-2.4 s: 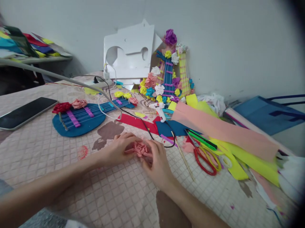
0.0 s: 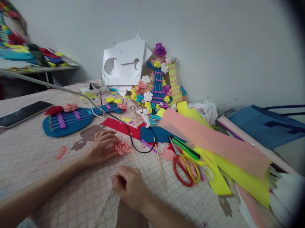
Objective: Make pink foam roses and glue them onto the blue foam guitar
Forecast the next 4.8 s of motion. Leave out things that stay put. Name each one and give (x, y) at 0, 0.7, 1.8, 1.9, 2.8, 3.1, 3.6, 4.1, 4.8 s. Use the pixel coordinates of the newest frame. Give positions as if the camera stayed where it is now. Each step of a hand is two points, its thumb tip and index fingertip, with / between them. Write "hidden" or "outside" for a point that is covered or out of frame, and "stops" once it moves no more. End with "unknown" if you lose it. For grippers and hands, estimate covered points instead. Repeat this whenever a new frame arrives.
right hand: (114, 177)/(117, 186) (123, 169)/(119, 155) (125, 166)/(120, 164) (125, 167)/(121, 164) (125, 168)/(120, 167) stops

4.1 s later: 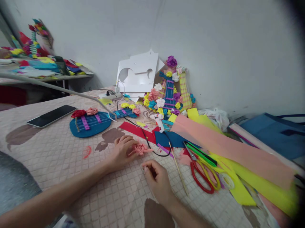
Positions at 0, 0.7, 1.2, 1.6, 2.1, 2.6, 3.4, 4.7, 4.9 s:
wooden skewer: (180, 173) (180, 173) (180, 173) (180, 173) (180, 173) (180, 173) (172, 151) (162, 157) (162, 158)
left hand: (141, 154)/(140, 145) (142, 154)/(142, 145) (145, 155)/(145, 147) (143, 157)/(144, 149) (145, 158)/(144, 149) (143, 157)/(144, 149) (135, 139)/(137, 139) (138, 153)/(140, 154) (136, 154)/(137, 156)
right hand: (147, 170)/(142, 170) (147, 170)/(142, 169) (148, 169)/(143, 168) (147, 168)/(143, 168) (153, 165)/(148, 161) (152, 165)/(145, 160) (175, 156)/(174, 155) (167, 161)/(162, 158) (165, 162)/(159, 160)

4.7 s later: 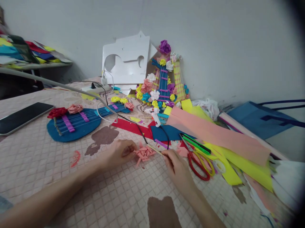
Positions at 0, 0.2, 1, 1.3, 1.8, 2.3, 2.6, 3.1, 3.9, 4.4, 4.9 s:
wooden skewer: (161, 154) (161, 155) (175, 155) (182, 154) (188, 154) (185, 153) (181, 154) (174, 156) (167, 156) (165, 156) (159, 157)
left hand: (135, 153)/(137, 153) (133, 154)/(135, 156) (126, 150)/(132, 146) (151, 150)/(156, 147) (166, 143)/(167, 145) (145, 113)/(143, 118) (136, 111)/(132, 116) (133, 118)/(134, 115) (124, 120)/(128, 116) (128, 119)/(127, 123) (129, 127)/(128, 129)
right hand: (167, 157)/(161, 155) (165, 159)/(159, 157) (171, 154)/(167, 151) (176, 152)/(171, 151) (181, 153)/(176, 150) (178, 153)/(174, 151) (176, 154)/(171, 151) (169, 156)/(166, 156) (165, 158)/(163, 159) (164, 159)/(162, 159) (161, 160)/(158, 159)

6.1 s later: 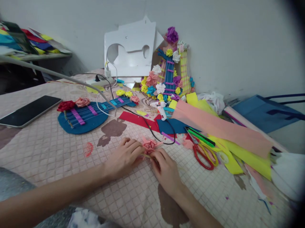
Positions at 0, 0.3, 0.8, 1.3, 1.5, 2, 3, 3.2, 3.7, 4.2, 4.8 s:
wooden skewer: (150, 157) (149, 157) (149, 157) (149, 156) (149, 157) (150, 157) (161, 162) (161, 161) (161, 162) (161, 163) (166, 165)
left hand: (143, 156)/(144, 155) (142, 157)/(144, 156) (142, 157)/(146, 156) (142, 157)/(146, 156) (142, 157)/(147, 156) (144, 159)/(148, 158) (145, 159)/(146, 159) (145, 159)/(147, 159) (147, 161)/(146, 159) (143, 157)/(144, 158) (142, 159)/(147, 154)

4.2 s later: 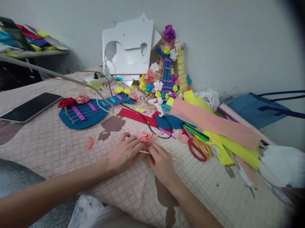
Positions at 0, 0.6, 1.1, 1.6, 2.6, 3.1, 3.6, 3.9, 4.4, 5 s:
pink foam rose: (147, 139) (147, 139) (147, 139) (147, 140) (146, 139) (146, 140) (146, 140) (146, 141) (146, 142) (145, 145)
wooden skewer: (158, 155) (163, 156) (162, 157) (163, 157) (160, 157) (160, 155) (160, 157) (161, 157) (160, 159) (161, 161)
right hand: (150, 154)/(145, 153) (151, 153)/(149, 151) (148, 153)/(147, 151) (148, 153)/(146, 150) (146, 153)/(145, 150) (146, 152)/(144, 152) (145, 154)/(145, 153) (145, 154)/(144, 153) (145, 156)/(142, 155) (144, 156)/(142, 157)

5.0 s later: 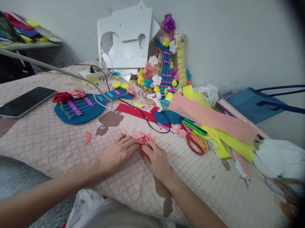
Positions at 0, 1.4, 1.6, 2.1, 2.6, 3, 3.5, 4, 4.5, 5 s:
pink foam rose: (143, 139) (142, 141) (142, 141) (142, 141) (142, 142) (142, 142) (142, 142) (136, 144) stops
wooden skewer: (159, 155) (160, 154) (160, 155) (159, 155) (160, 156) (154, 154) (182, 149) (175, 125) (171, 128) (171, 128)
white hot glue gun: (156, 100) (156, 100) (156, 100) (156, 100) (156, 100) (156, 100) (156, 99) (155, 98) (155, 96) (165, 143)
left hand: (138, 149)/(139, 149) (139, 149)/(138, 149) (138, 149)/(137, 150) (138, 149)/(138, 150) (138, 148)/(137, 149) (135, 148)/(137, 149) (133, 146)/(136, 148) (126, 147)/(131, 150) stops
right hand: (142, 151)/(140, 151) (143, 150)/(141, 152) (143, 150)/(141, 149) (143, 150)/(141, 149) (143, 150)/(141, 153) (146, 153)/(145, 152) (181, 150)/(178, 149) (173, 121)/(173, 118) (156, 103)/(157, 105) (166, 154)/(168, 154)

